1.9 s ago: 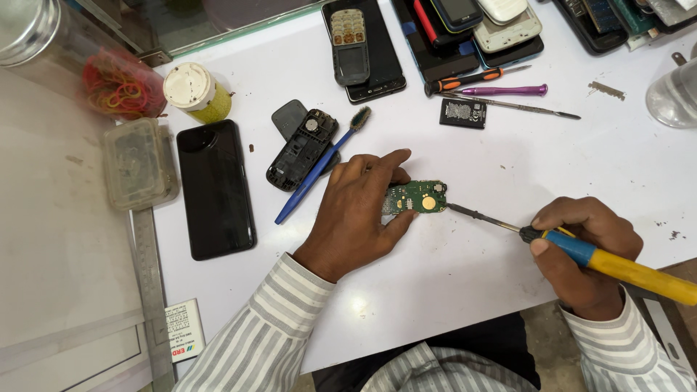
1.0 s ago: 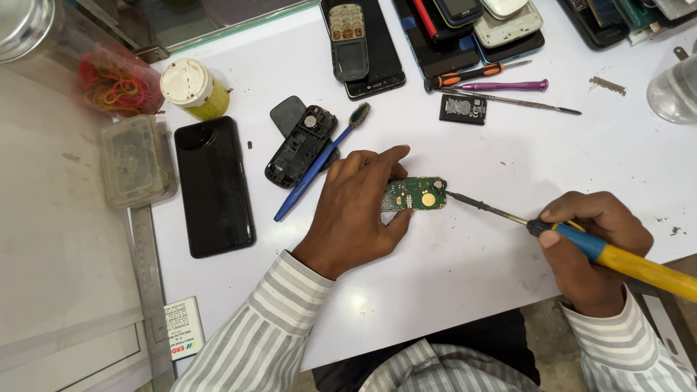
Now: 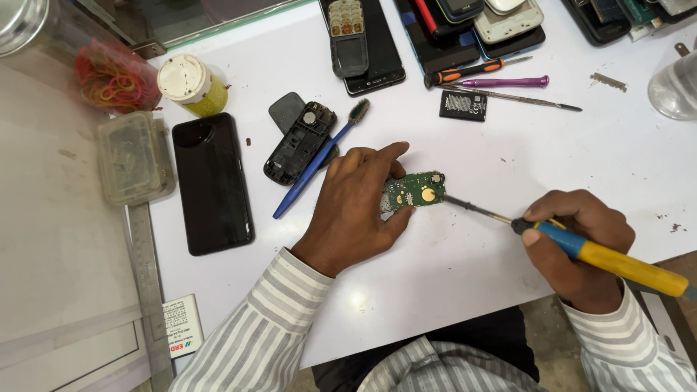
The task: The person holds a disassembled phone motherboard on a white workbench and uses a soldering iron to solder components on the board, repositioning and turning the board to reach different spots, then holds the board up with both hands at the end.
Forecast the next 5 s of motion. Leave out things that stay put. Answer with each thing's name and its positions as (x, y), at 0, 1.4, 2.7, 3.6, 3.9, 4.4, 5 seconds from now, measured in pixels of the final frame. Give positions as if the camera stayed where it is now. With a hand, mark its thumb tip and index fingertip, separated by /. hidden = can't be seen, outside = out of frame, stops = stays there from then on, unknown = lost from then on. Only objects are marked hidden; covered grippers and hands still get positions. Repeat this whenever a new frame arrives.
green phone motherboard: (399, 194) (415, 168) (421, 210) (403, 181) (404, 186) (410, 176) (418, 176)
yellow and blue soldering iron: (562, 240) (604, 221) stops
left hand: (406, 212)/(405, 147) (394, 170)/(401, 174) (419, 254)/(433, 183) (382, 166)/(414, 162) (385, 173)/(415, 169) (394, 193)/(414, 147) (411, 210)/(420, 139)
right hand: (527, 226)/(537, 215) (575, 199)/(582, 199) (565, 206)/(588, 201) (566, 207)/(590, 196) (567, 208)/(589, 203) stops

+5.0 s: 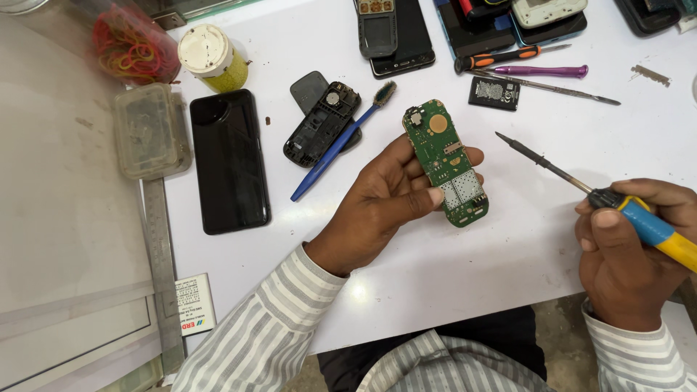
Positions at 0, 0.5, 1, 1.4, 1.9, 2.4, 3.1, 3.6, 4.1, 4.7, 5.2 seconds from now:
green phone motherboard: (445, 163) (434, 164) (420, 175) (431, 150) (434, 149) (435, 159) (434, 159) (434, 159) (433, 158) (437, 158) (573, 165)
yellow and blue soldering iron: (639, 219) (638, 219) (639, 220) (648, 227) (641, 226) (586, 254) (583, 254) (583, 253) (581, 254) (611, 250) outside
left hand: (436, 198)/(450, 126) (424, 170)/(446, 146) (411, 153)/(422, 168) (413, 164)/(411, 133) (422, 181)/(418, 130) (424, 185)/(427, 144) (424, 185)/(426, 144) (424, 184)/(426, 147) (422, 185)/(425, 146) (426, 184)/(432, 148) (556, 187)/(562, 156)
right hand: (602, 206)/(620, 203) (601, 206)/(619, 203) (602, 206)/(621, 203) (611, 217)/(626, 214) (609, 216)/(617, 207) (545, 242)/(571, 221) (543, 243)/(568, 221) (544, 242)/(567, 222) (543, 242)/(568, 222) (568, 233)/(596, 218) outside

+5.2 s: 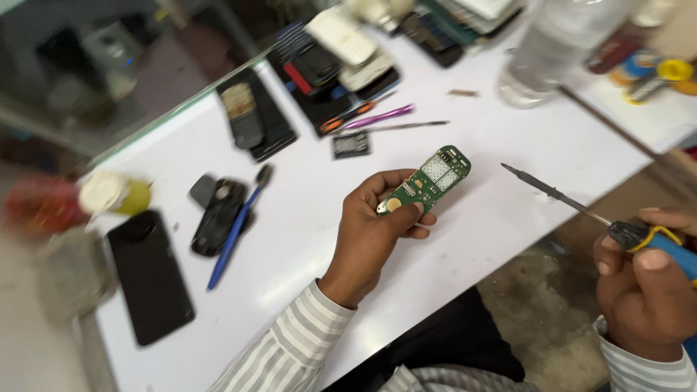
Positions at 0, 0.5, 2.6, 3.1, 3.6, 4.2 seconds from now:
green phone motherboard: (426, 183) (608, 175) (411, 234) (342, 251) (307, 222) (318, 226)
yellow and blue soldering iron: (668, 248) outside hidden hidden hidden hidden
left hand: (417, 206)/(419, 178) (599, 191)/(602, 167) (399, 252)/(396, 222) (327, 274)/(328, 235) (292, 255)/(262, 211) (294, 268)/(265, 232)
right hand: (650, 259)/(646, 238) outside outside (382, 280)/(369, 209) (338, 239)/(311, 203) (354, 235)/(327, 197)

